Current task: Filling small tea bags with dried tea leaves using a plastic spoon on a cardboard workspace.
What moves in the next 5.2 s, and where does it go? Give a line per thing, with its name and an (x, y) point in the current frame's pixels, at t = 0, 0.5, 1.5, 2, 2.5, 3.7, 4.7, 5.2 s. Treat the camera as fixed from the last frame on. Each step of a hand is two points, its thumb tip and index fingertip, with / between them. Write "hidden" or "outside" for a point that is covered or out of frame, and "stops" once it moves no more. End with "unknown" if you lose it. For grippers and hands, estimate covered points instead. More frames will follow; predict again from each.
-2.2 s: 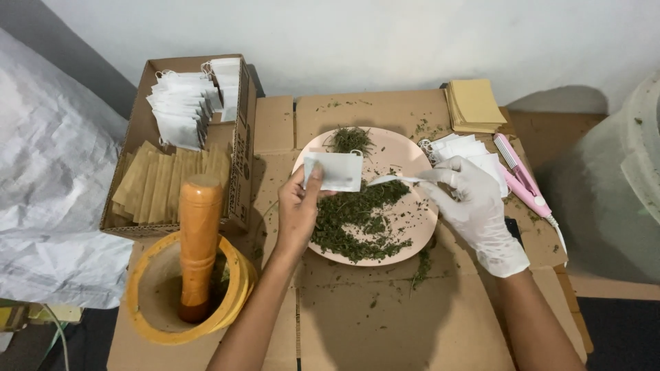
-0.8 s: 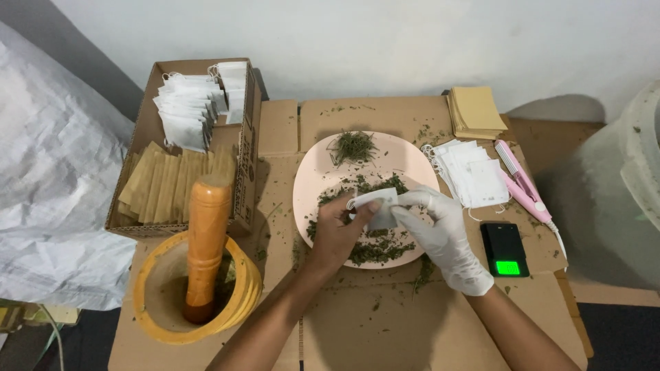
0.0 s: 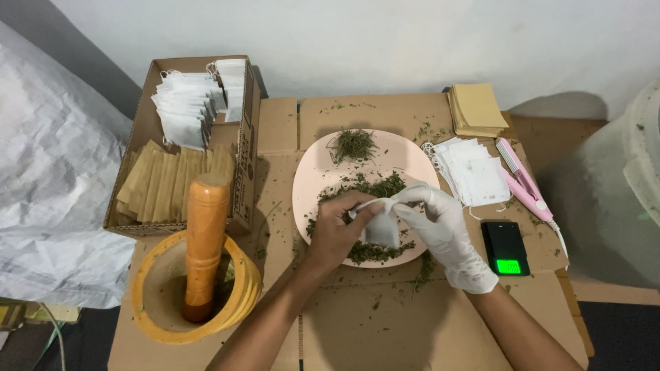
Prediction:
white drawstring tea bag: (381, 223) (385, 206) (396, 211) (496, 228) (530, 234) (534, 233) (532, 201) (411, 165)
left hand: (379, 203)/(381, 208) (392, 229)/(389, 208) (389, 212)/(390, 220) (483, 214)/(482, 217) (516, 209)/(519, 205) (520, 206)/(510, 207) (526, 211)/(524, 170) (395, 171)/(392, 163)
right hand: (394, 206)/(392, 199) (409, 197)/(402, 194) (415, 197)/(414, 184) (519, 223)/(525, 216) (560, 231)/(568, 227) (570, 233)/(575, 223) (547, 207)/(543, 198) (400, 179)/(397, 166)

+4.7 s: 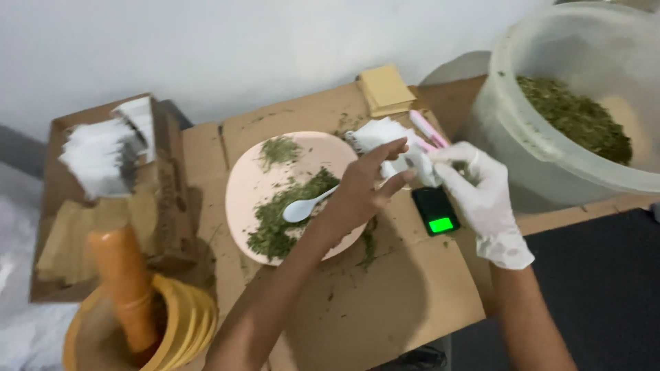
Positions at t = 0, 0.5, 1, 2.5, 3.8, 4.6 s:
white drawstring tea bag: (423, 165) (303, 162) (197, 144) (82, 176) hidden hidden
left hand: (412, 175)/(407, 140) (291, 171)/(288, 164) (180, 165)/(187, 162) (59, 191)/(53, 186) outside/(41, 277) (393, 174)/(400, 152)
right hand: (435, 166)/(430, 159) (292, 177)/(291, 166) (195, 174)/(194, 176) (84, 186)/(96, 174) (184, 223)/(181, 223) (420, 171)/(410, 143)

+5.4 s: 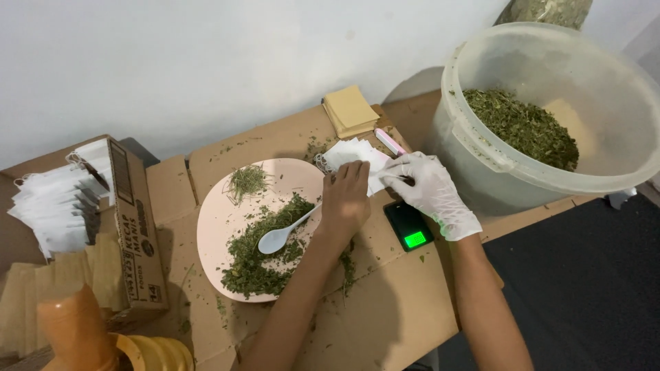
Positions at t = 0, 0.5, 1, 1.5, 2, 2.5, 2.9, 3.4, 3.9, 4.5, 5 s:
white drawstring tea bag: (377, 177) (390, 160) (270, 227) (249, 238) (244, 241) (248, 240) (249, 239) (243, 224) (244, 243) (254, 234) (254, 236)
left hand: (362, 193)/(367, 166) (353, 175)/(355, 140) (266, 211)/(265, 216) (264, 228)/(257, 231) (265, 233)/(266, 239) (251, 233)/(261, 237) (258, 231)/(267, 230) (259, 234)/(264, 234) (245, 226)/(260, 228) (286, 247)/(256, 207) (271, 234)/(262, 220)
right hand: (384, 181)/(382, 179) (402, 150)/(403, 138) (277, 222)/(281, 189) (256, 234)/(256, 220) (261, 248)/(262, 244) (270, 237)/(274, 233) (263, 241)/(256, 237) (280, 226)/(268, 224) (268, 241)/(253, 236) (272, 234)/(254, 230) (276, 232)/(256, 232)

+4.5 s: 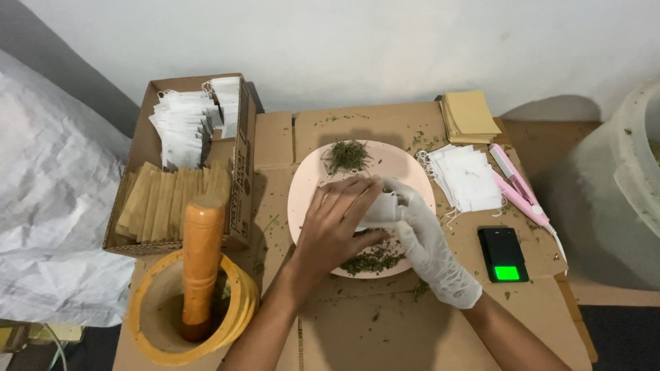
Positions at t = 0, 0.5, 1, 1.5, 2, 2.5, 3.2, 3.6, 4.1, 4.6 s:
white plastic spoon: (370, 216) (370, 216) (370, 216) (386, 176) (406, 181) (399, 194) (414, 206) (421, 198) (397, 212) (409, 198)
white drawstring tea bag: (378, 210) (371, 211) (341, 186) (317, 173) (317, 175) (319, 175) (324, 177) (324, 177) (325, 178) (341, 189)
left hand: (396, 233)/(385, 185) (376, 214)/(375, 199) (352, 198)/(340, 173) (335, 183)/(311, 163) (336, 183)/(312, 162) (338, 183)/(314, 166) (340, 184)/(319, 166) (340, 186)/(318, 167) (343, 185)/(319, 167) (361, 203)/(340, 173)
right hand: (398, 216)/(368, 206) (402, 216)/(369, 208) (398, 214)/(393, 200) (410, 189)/(408, 178) (433, 182)/(424, 179) (429, 197)/(419, 193) (427, 213)/(433, 198) (436, 193)/(439, 192) (419, 209)/(417, 214) (433, 193)/(426, 192)

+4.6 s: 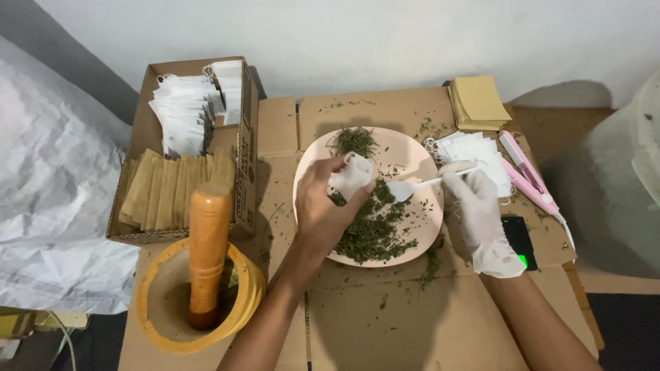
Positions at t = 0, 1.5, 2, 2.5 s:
white plastic spoon: (419, 185) (412, 183) (406, 185) (387, 208)
white drawstring tea bag: (351, 176) (354, 175) (341, 168) (340, 169)
left hand: (371, 191)/(349, 160) (373, 189)/(352, 158) (360, 180)/(335, 152) (358, 177)/(334, 152)
right hand: (445, 181)/(438, 180) (439, 185)/(435, 186) (430, 186)/(426, 188) (409, 199)/(405, 213)

